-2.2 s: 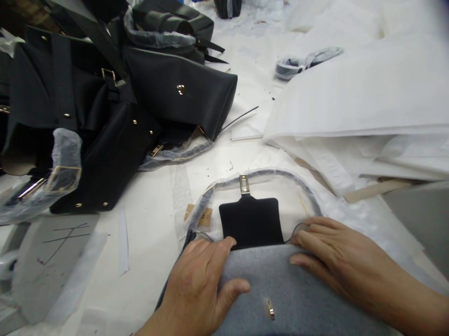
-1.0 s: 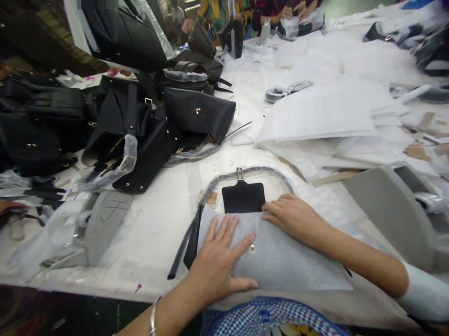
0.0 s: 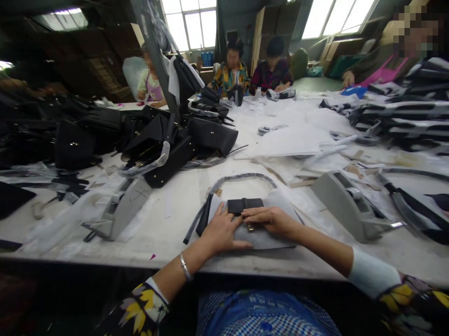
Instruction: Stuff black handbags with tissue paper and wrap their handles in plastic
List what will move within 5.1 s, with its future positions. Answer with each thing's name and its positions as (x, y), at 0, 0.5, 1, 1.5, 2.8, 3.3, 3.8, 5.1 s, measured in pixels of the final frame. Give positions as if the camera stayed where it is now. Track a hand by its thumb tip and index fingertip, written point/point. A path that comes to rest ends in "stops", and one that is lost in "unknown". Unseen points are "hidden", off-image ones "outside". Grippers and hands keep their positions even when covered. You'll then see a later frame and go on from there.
narrow white foam strip: hidden hidden hidden hidden (240, 151) (241, 155) (233, 164) (227, 171)
left hand: (252, 248)/(247, 214) (252, 248)/(251, 230) (252, 245)/(254, 230) (252, 245)/(255, 231) unknown
right hand: (256, 221)/(244, 222) (250, 224)/(242, 224) (248, 223)/(245, 225) (246, 224)/(246, 224) (239, 157)/(238, 154) (239, 138)/(231, 138) (255, 170)/(252, 163) (297, 160)/(299, 161)

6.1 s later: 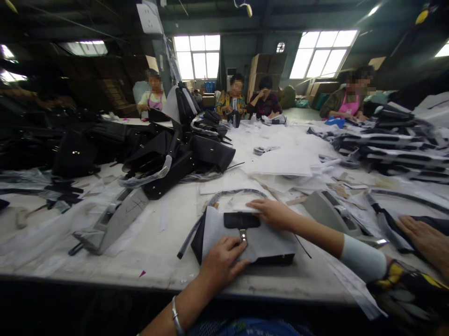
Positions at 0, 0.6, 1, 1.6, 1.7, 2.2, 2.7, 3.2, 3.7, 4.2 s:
wide white foam pad: (251, 205) (250, 232) (249, 235) (249, 234) (250, 237) (251, 239) (251, 238) (250, 239) (250, 238) (252, 232)
white foam roll: hidden hidden hidden hidden hidden hidden hidden (329, 164) (289, 183) (287, 274)
left hand: (248, 262)/(249, 244) (248, 264)/(247, 249) (247, 261)/(242, 256) (249, 262)/(244, 254) (248, 262)/(243, 255) (244, 261)/(248, 253) (237, 259)/(253, 240) (232, 250)/(252, 239) (235, 255)/(253, 239) (244, 253)/(253, 235)
right hand: (256, 215)/(246, 206) (249, 247)/(236, 233) (244, 251)/(232, 237) (247, 251)/(235, 240) (249, 251)/(236, 241) (250, 253)/(237, 246) (265, 216)/(261, 217) (296, 178)/(298, 174) (276, 192)/(274, 184) (306, 274)/(288, 258)

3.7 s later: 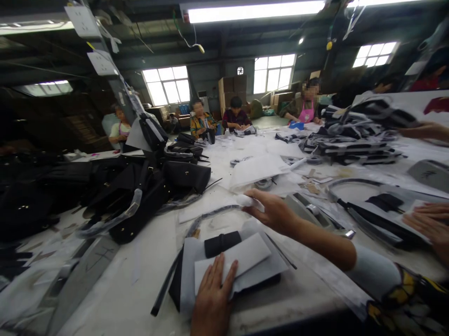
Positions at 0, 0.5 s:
white foam roll: (247, 201) (252, 303)
left hand: (220, 287)/(236, 263) (228, 283)/(235, 258)
right hand: (244, 208)/(242, 199) (282, 295)/(262, 281)

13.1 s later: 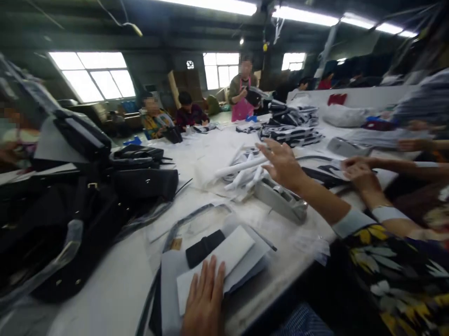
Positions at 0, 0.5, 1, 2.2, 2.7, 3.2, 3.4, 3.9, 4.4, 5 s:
black handbag: (212, 263) (212, 263) (212, 263) (208, 264) (193, 260) (188, 255) (185, 257) (180, 252) (188, 253) (161, 249)
thin white tissue sheet: (228, 282) (228, 282) (228, 282) (224, 286) (170, 303) (161, 300) (157, 303) (157, 296) (159, 293) (136, 249)
wide white foam pad: (215, 268) (218, 268) (220, 270) (213, 268) (187, 274) (182, 261) (179, 263) (176, 248) (179, 254) (137, 241)
white foam roll: (244, 165) (234, 156) stops
clear plastic sleeve: hidden hidden hidden hidden (291, 236) (284, 233) (273, 233) (260, 260) (262, 277) (245, 258)
left hand: (208, 292)/(223, 266) (218, 294)/(227, 267) (224, 291)/(232, 264) (227, 290)/(227, 266) (207, 279)/(199, 263) (201, 277)/(185, 261) (199, 277)/(179, 261) (195, 274)/(169, 261) (196, 275)/(179, 256) (174, 272)/(138, 273)
right hand: (264, 168)/(257, 152) (248, 267)/(229, 262) (256, 270)/(240, 265) (250, 245)/(247, 238) (271, 226)/(265, 219) (261, 228)/(257, 228) (258, 228)/(256, 228) (232, 250)/(225, 240) (214, 235)/(207, 226) (208, 220)/(206, 221)

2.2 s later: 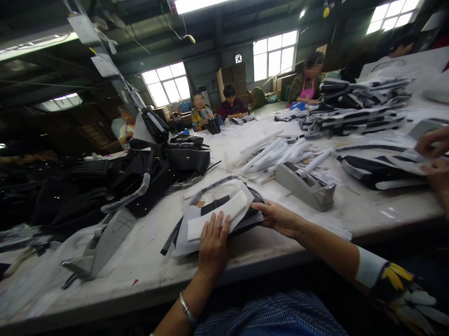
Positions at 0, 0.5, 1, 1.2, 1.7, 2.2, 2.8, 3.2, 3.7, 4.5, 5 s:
black handbag: (217, 217) (207, 209) (205, 206) (202, 207) (200, 203) (205, 206) (188, 198) (190, 201) hidden hidden (208, 210)
thin white tissue sheet: (224, 230) (186, 221) (182, 219) (179, 220) (180, 217) (182, 216) (173, 189) (173, 189) hidden hidden (186, 219)
wide white foam pad: (219, 217) (199, 209) (197, 201) (195, 202) (195, 193) (197, 198) (173, 183) (174, 184) hidden hidden (203, 203)
clear plastic sleeve: hidden (307, 221) (300, 218) (289, 217) (267, 232) (266, 247) (254, 229) (254, 229) (254, 229) (261, 243) (267, 253)
left hand: (228, 236)/(229, 217) (213, 220)/(206, 203) (209, 218)/(198, 200) (208, 217)/(195, 199) (205, 215)/(189, 199) (207, 217)/(196, 198) (192, 208)/(173, 202) (190, 210)/(171, 205) unknown
right hand: (250, 205)/(251, 203) (282, 203)/(278, 197) (272, 205)/(269, 204) (270, 205)/(269, 206) (239, 213)/(236, 207) (228, 202)/(224, 195) (226, 190)/(224, 192) (230, 179)/(232, 178) (268, 143)/(269, 148) (322, 139)/(324, 136) (258, 248)/(245, 224)

